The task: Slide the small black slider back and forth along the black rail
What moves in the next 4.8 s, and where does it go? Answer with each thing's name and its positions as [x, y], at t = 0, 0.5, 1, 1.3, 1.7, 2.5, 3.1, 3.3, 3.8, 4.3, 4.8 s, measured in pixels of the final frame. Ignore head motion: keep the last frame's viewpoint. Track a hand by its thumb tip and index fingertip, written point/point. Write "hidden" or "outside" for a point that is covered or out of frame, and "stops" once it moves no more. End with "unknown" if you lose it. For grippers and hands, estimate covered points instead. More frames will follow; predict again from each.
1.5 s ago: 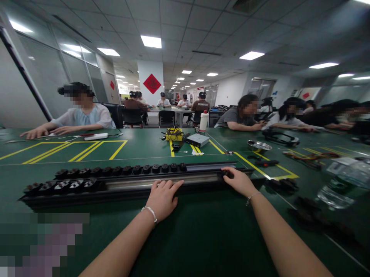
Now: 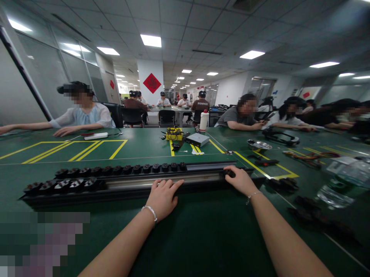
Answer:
small black slider: [229, 173] [230, 173] [231, 173] [231, 173] [232, 173] [233, 172] [234, 173] stops
right hand: [227, 175]/[223, 171] [228, 175]/[224, 170] [229, 175]/[226, 170] [230, 175]/[226, 170] [230, 175]/[226, 170] [231, 176]/[228, 169] [231, 175]/[229, 170] [231, 175]/[229, 170] [231, 175]/[229, 170] stops

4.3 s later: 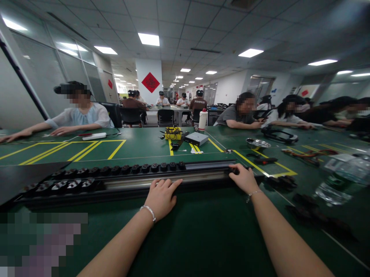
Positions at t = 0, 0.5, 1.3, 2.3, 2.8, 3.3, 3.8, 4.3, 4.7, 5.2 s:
small black slider: [234, 171] [235, 171] [237, 171] [239, 171] [240, 171] [241, 171] [242, 171] stops
right hand: [231, 173]/[229, 168] [233, 173]/[231, 168] [234, 173]/[232, 168] [236, 173]/[234, 167] [237, 173]/[234, 167] [237, 173]/[236, 168] [238, 173]/[236, 168] [239, 173]/[237, 168] stops

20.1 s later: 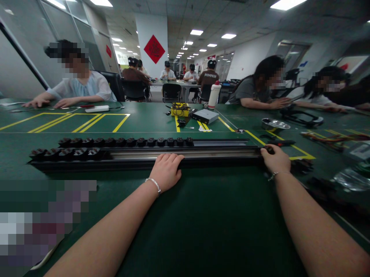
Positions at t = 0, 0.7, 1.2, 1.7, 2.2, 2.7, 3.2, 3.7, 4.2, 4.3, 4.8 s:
small black slider: [270, 151] [272, 150] [273, 150] [273, 150] [275, 150] [276, 150] [278, 151] [284, 151] [291, 153] [291, 154] [298, 156]
right hand: [263, 150]/[265, 147] [263, 150]/[265, 147] [265, 150]/[266, 147] [265, 149]/[267, 147] [267, 150]/[269, 147] [268, 150]/[270, 147] [270, 150]/[273, 148] [275, 151]/[278, 149] [283, 153]/[288, 151] [284, 152]/[289, 151] [292, 155]/[298, 154]

